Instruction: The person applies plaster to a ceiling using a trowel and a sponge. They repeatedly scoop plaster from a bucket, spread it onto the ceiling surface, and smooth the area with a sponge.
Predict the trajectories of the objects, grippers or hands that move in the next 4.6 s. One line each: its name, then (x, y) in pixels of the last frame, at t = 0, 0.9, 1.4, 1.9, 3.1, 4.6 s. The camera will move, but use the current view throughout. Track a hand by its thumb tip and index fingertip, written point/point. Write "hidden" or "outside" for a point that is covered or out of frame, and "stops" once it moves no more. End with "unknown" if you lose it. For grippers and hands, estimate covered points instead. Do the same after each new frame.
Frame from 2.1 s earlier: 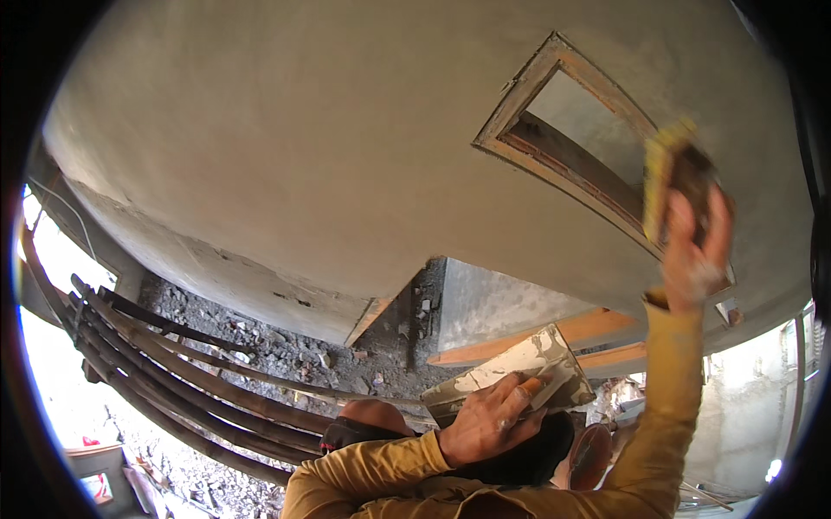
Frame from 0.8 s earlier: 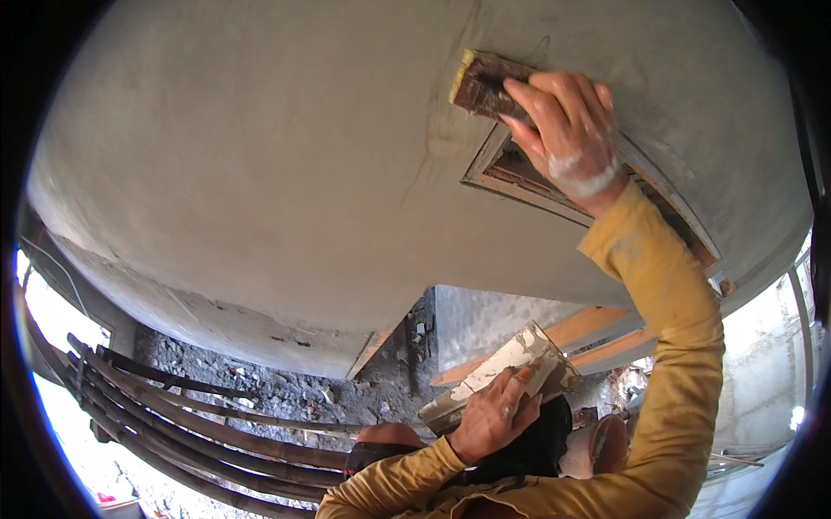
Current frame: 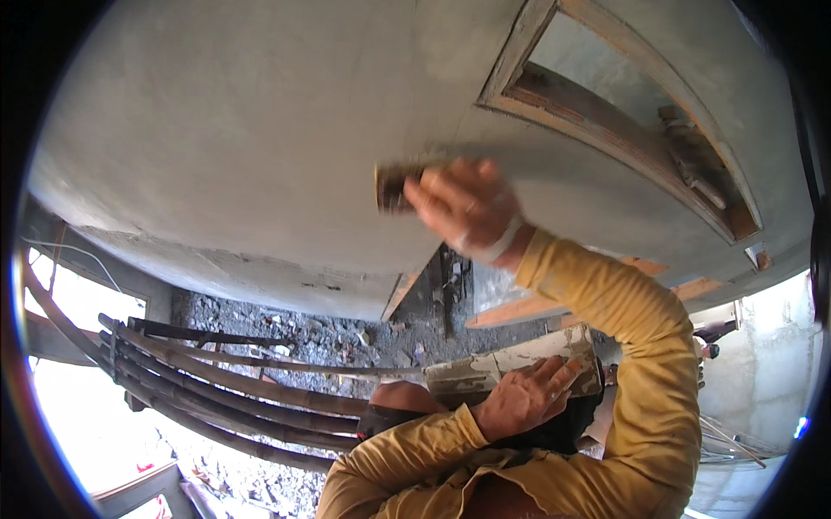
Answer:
yellow sponge float with dark handle: (409, 189) (440, 197) (485, 194) (512, 180) (668, 373) (687, 304)
plaster-covered steel trowel: (513, 368) (490, 364) (489, 364) (507, 369) (569, 331) (558, 327)
left hand: (562, 396)/(579, 359) (518, 409)/(541, 376) (506, 410)/(531, 380) (506, 414)/(528, 387) (557, 342)/(566, 323) (553, 335)/(555, 324)
right hand: (434, 200)/(422, 186) (446, 212)/(453, 189) (496, 216)/(511, 199) (521, 202)/(537, 193) (665, 378)/(671, 379) (686, 307)/(690, 309)

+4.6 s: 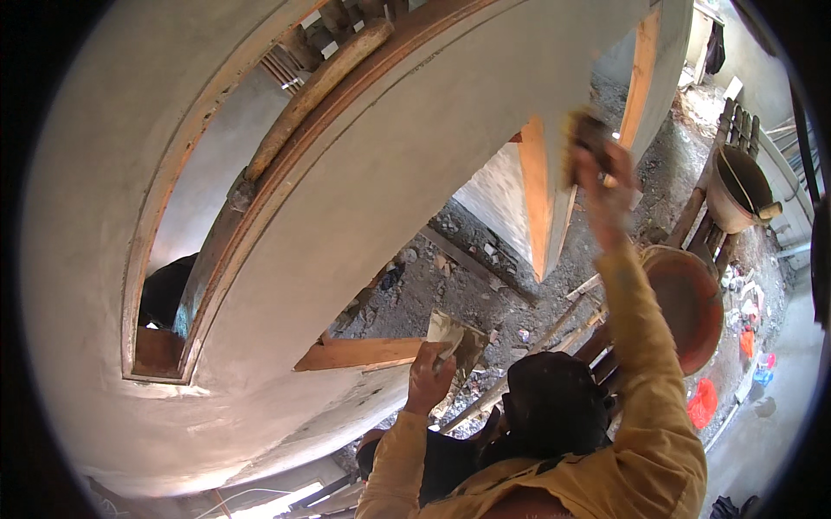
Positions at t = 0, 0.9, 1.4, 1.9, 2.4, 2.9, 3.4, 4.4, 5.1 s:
yellow sponge float with dark handle: (584, 147) (438, 253) (509, 190) (761, 228) (719, 222) (725, 254) (747, 210) (730, 203) (596, 97)
plaster-covered steel trowel: (454, 345) (455, 364) (459, 360) (450, 348) (464, 337) (474, 341) (485, 322) (474, 314) (473, 340)
pale bucket with dark interior: (740, 189) (740, 189) (740, 189) (740, 189) (740, 185) (735, 203) stops
left hand: (451, 360)/(447, 346) (452, 379)/(447, 364) (451, 372)/(447, 359) (441, 346)/(436, 335) (454, 328)/(448, 318) (463, 332)/(458, 321) (476, 316)/(472, 305) (464, 309)/(459, 298) (471, 349)/(464, 336)
right hand: (583, 155)/(599, 144) (454, 254)/(457, 235) (509, 187)/(503, 187) (766, 225)/(764, 219) (721, 217)/(727, 212) (726, 251)/(730, 241) (747, 204)/(747, 200) (735, 202)/(731, 201) (604, 109)/(610, 96)

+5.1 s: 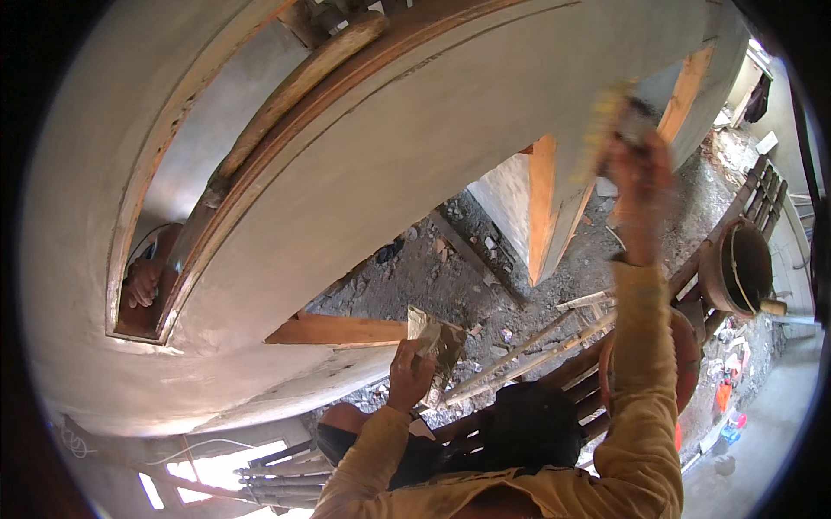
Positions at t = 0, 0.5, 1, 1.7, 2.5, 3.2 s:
yellow sponge float with dark handle: (617, 130) (462, 96) (473, 124) (468, 115) (361, 161) (644, 280)
plaster-covered steel trowel: (435, 348) (414, 376) (413, 374) (412, 378) (407, 378) (417, 367)
left hand: (431, 356)/(427, 341) (408, 389)/(402, 370) (409, 387)/(401, 368) (408, 391)/(400, 372) (406, 391)/(396, 373) (409, 381)/(403, 360)
right hand: (622, 146)/(633, 132) (470, 115)/(488, 87) (478, 125)/(493, 98) (482, 134)/(502, 109) (380, 183)/(391, 161) (644, 288)/(652, 266)

